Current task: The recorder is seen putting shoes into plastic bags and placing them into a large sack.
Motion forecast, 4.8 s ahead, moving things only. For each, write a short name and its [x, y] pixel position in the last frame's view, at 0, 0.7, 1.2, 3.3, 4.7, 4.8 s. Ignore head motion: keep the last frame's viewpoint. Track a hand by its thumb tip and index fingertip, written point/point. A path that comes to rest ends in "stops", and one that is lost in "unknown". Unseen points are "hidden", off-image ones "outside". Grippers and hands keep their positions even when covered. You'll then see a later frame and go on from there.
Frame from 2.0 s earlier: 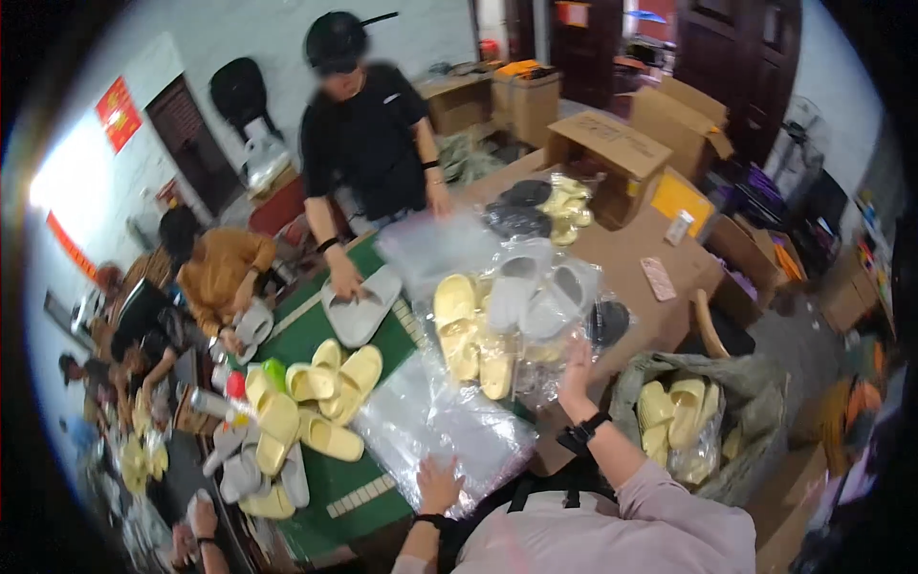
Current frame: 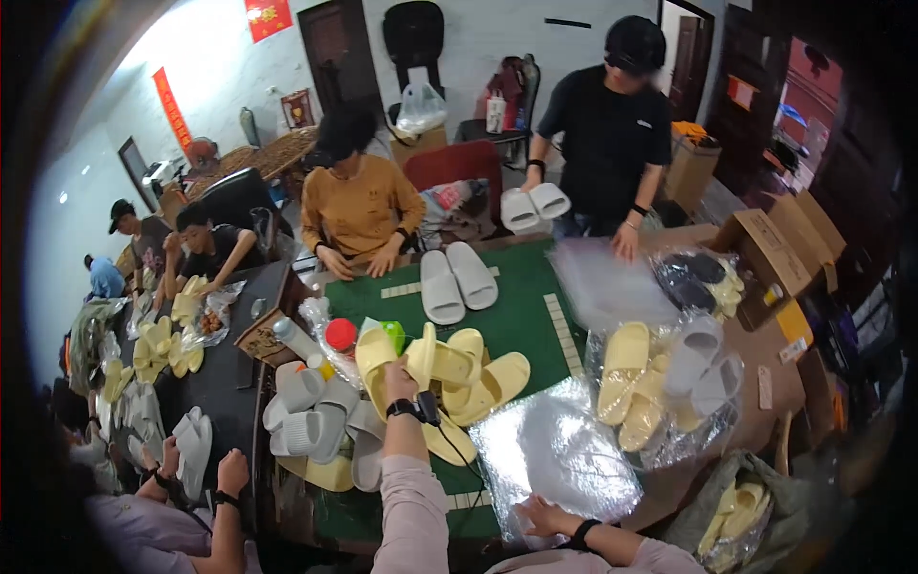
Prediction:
bagged grey slippers: [703, 367] [703, 367] [703, 367] [703, 367] [659, 416] [655, 417]
pair of yellow slippers: [399, 366] [472, 416] [566, 466] [537, 480] stops
left hand: [404, 357]/[407, 351] [475, 415]/[490, 397] [565, 453]/[567, 451] [524, 438]/[543, 422] [599, 471]/[596, 471] [603, 468]/[600, 470]
right hand: [524, 533]/[516, 505] [534, 525]/[526, 497] [557, 552]/[544, 534] [664, 419]/[665, 389] [662, 454]/[670, 427] [669, 449]/[672, 425]

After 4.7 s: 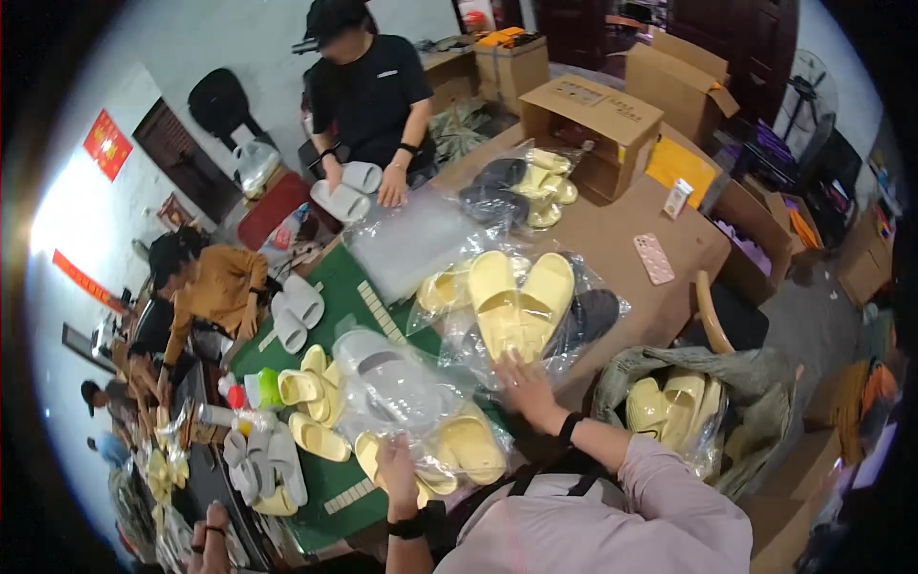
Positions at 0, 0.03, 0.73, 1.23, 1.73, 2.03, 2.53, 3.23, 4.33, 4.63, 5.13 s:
bagged grey slippers: [394, 385] [395, 386] [378, 400] [482, 422] [481, 442] [491, 438] hidden hidden hidden hidden [479, 402]
bagged yellow slippers: [519, 306] [516, 305] [492, 293] [418, 286] [419, 380] [421, 380] [418, 381] [421, 372] [413, 388] [406, 384] [428, 383]
left hand: [400, 445]/[403, 445] [404, 441]/[408, 442] [399, 451]/[388, 436] [447, 442]/[446, 429] [438, 438]/[434, 427] [440, 426]/[437, 420] [452, 422]/[447, 416] [437, 444]/[395, 433] [438, 431]/[416, 416] [439, 446]/[418, 406] [429, 440]/[428, 413]
right hand: [504, 396]/[491, 368] [514, 385]/[497, 363] [503, 307]/[498, 293] [418, 276]/[421, 278] [436, 376]/[437, 374] [446, 424]/[427, 396] [458, 417]/[443, 398] [456, 366]/[443, 354] [454, 379]/[432, 369] [432, 434]/[412, 425] [442, 442]/[433, 421]

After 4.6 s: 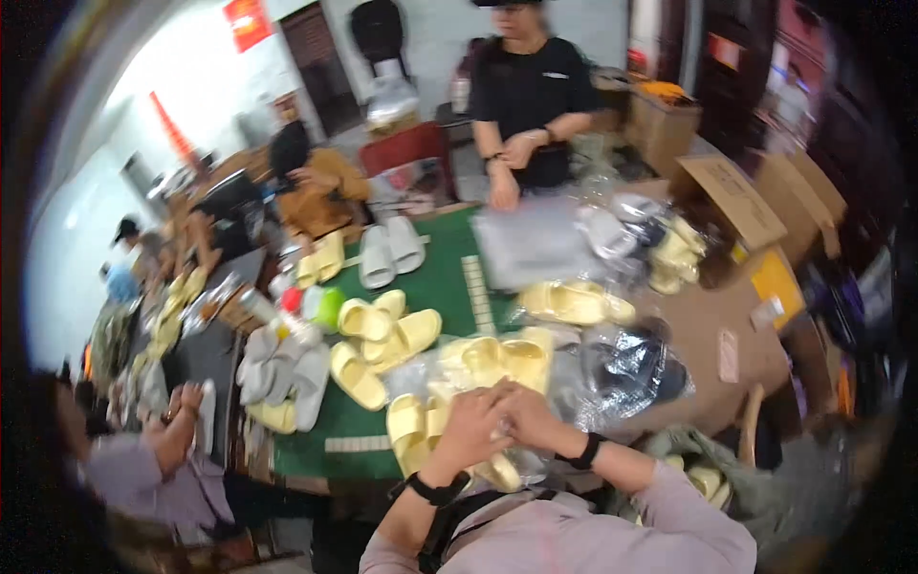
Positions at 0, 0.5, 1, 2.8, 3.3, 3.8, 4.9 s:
bagged grey slippers: hidden [567, 415] [527, 430] [522, 407] [526, 407] [543, 417] hidden
bagged yellow slippers: [498, 366] [529, 373] [497, 365] [489, 364] [495, 367] [495, 345] [452, 507]
bagged yellow slippers: [574, 303] [574, 303] [574, 303] [574, 303] [572, 302] [645, 271] outside
bagged black slippers: [635, 367] [635, 367] [655, 363] [686, 348] [686, 348] [686, 348] outside
bagged grey slippers: [571, 380] [571, 380] [571, 380] [575, 338] [582, 338] [582, 338] hidden
left hand: [509, 438]/[518, 392] [501, 427]/[515, 403] [458, 413]/[463, 404] [446, 418]/[446, 405] [457, 417]/[450, 403] [497, 388]/[500, 377] outside
right hand: [505, 423]/[492, 407] [521, 436]/[523, 412] [613, 384]/[615, 370] [602, 301]/[602, 303] [604, 311]/[598, 313] [616, 271]/[619, 267] outside/[467, 557]

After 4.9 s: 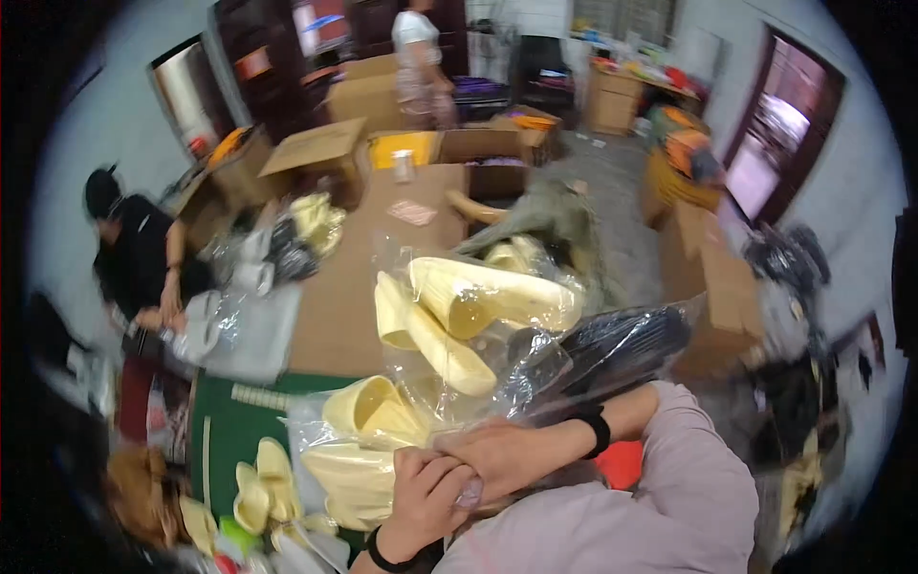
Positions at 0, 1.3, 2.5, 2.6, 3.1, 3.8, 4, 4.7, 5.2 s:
bagged grey slippers: hidden hidden [412, 338] [426, 336] [503, 349] [532, 371] [556, 365] hidden hidden
bagged yellow slippers: [366, 452] [376, 226] [393, 250] [410, 245] [522, 263] [515, 299] [533, 285] hidden hidden
bagged yellow slippers: [466, 313] [638, 136] [536, 205] [547, 210] [597, 234] [581, 238] [585, 226] [495, 260] [505, 263]
bagged black slippers: [602, 356] [621, 242] [558, 271] [568, 283] [622, 305] [633, 278] [647, 267] [583, 280] [594, 307]
large green woven sack: [545, 244] [545, 244] [545, 244] [545, 244] [545, 244] [529, 259] [523, 261] [526, 253] [526, 253]
left hand: [471, 490]/[468, 473] [389, 298]/[392, 283] [508, 380]/[507, 369] [513, 384]/[513, 375] [474, 374]/[465, 357] [448, 374]/[438, 370] [448, 378]/[441, 371] [478, 370]/[486, 354] [474, 366]/[473, 351]
right hand: [466, 503]/[439, 460] [496, 215]/[498, 200] [476, 217]/[469, 214] [484, 221]/[477, 218] [588, 264]/[585, 259] [568, 289]/[571, 285] [587, 270]/[589, 266] [467, 308]/[469, 303] [476, 308]/[477, 297]

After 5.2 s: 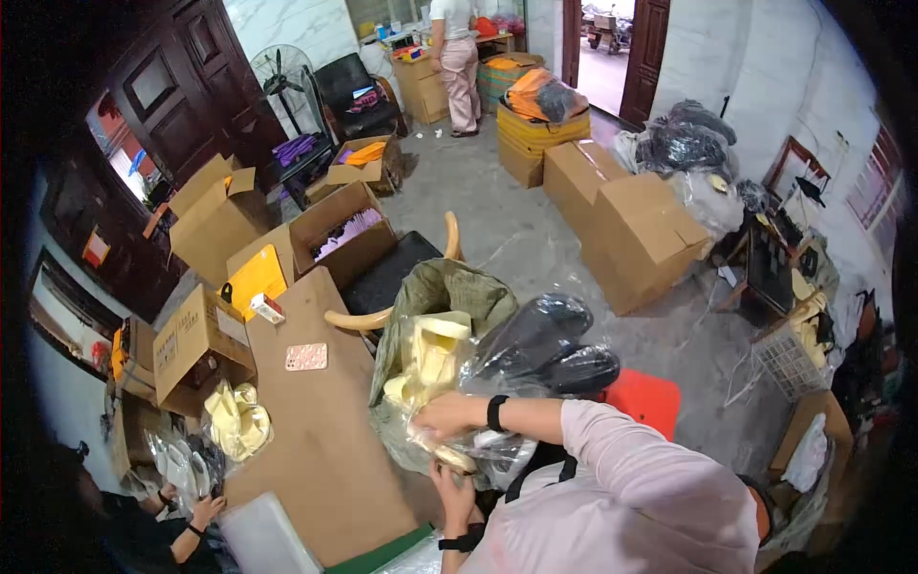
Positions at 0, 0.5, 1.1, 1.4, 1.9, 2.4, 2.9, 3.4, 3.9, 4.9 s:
bagged grey slippers: hidden hidden [515, 392] [510, 417] [505, 422] [540, 417] stops
bagged yellow slippers: [430, 362] [432, 332] [357, 420] [379, 462] [379, 462] [379, 462] [379, 462] [379, 462] [379, 462] [529, 313]
bagged black slippers: [545, 349] [542, 345] [478, 332] [471, 333] [479, 326] [433, 337] stops
large green woven sack: [448, 337] [448, 337] [448, 337] [448, 337] [448, 337] [469, 362] [467, 354] [474, 361] [483, 361] [480, 366]
left hand: [471, 477]/[460, 465] [469, 451]/[419, 437] [453, 440]/[395, 435] [459, 447]/[414, 425] [456, 452]/[425, 426] [453, 457]/[421, 440] [451, 458]/[417, 442] [504, 378]/[499, 348] [476, 422]/[454, 397] [511, 355]/[522, 344]
right hand: [435, 435]/[429, 422] [386, 411]/[387, 381] [342, 393]/[363, 397] [383, 360]/[396, 373] [395, 344]/[396, 354] [518, 312]/[530, 303] [521, 292]/[528, 296] [537, 267]/[546, 274] [559, 271]/[570, 279] [550, 263]/[560, 268]

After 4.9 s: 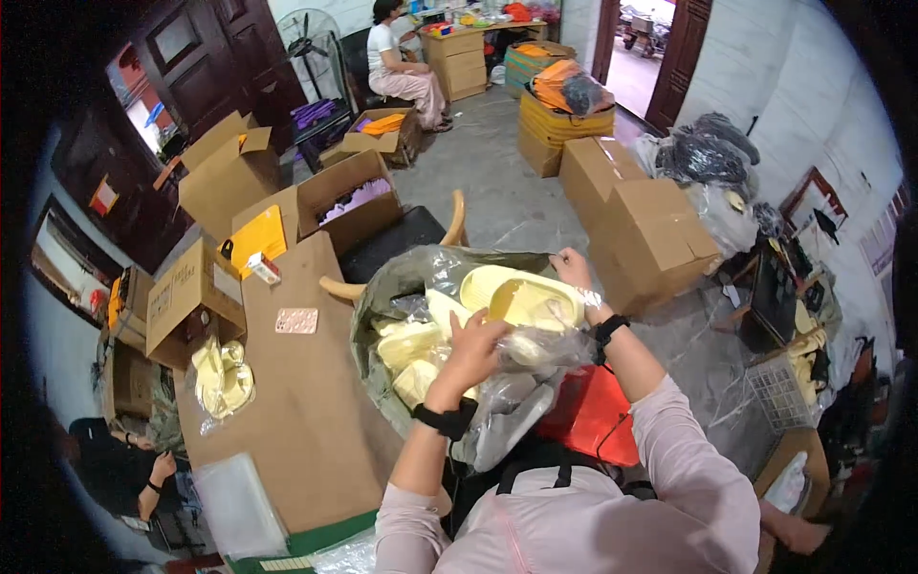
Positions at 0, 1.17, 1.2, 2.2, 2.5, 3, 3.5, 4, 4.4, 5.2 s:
bagged yellow slippers: [519, 304] [510, 327] stops
large green woven sack: [466, 352] [465, 364] [477, 353] [485, 359] [474, 367] [473, 367] [482, 333] [457, 339] [466, 352] [470, 362]
left hand: [496, 346]/[508, 336] [406, 399]/[396, 391] [399, 400]/[397, 387] [467, 419]/[433, 429] [454, 422]/[429, 442] [434, 420]/[442, 427] [381, 424]/[394, 422] [353, 416]/[364, 409] [366, 443]/[383, 436] [382, 464]/[376, 453]
right hand: [549, 256]/[560, 263] [583, 257]/[584, 267] [577, 258]/[579, 267] [574, 295]/[585, 295] [581, 366]/[589, 350] [565, 389]/[569, 381] [594, 319]/[590, 322] [530, 350]/[544, 358] [529, 362]/[537, 373] [563, 382]/[562, 397]

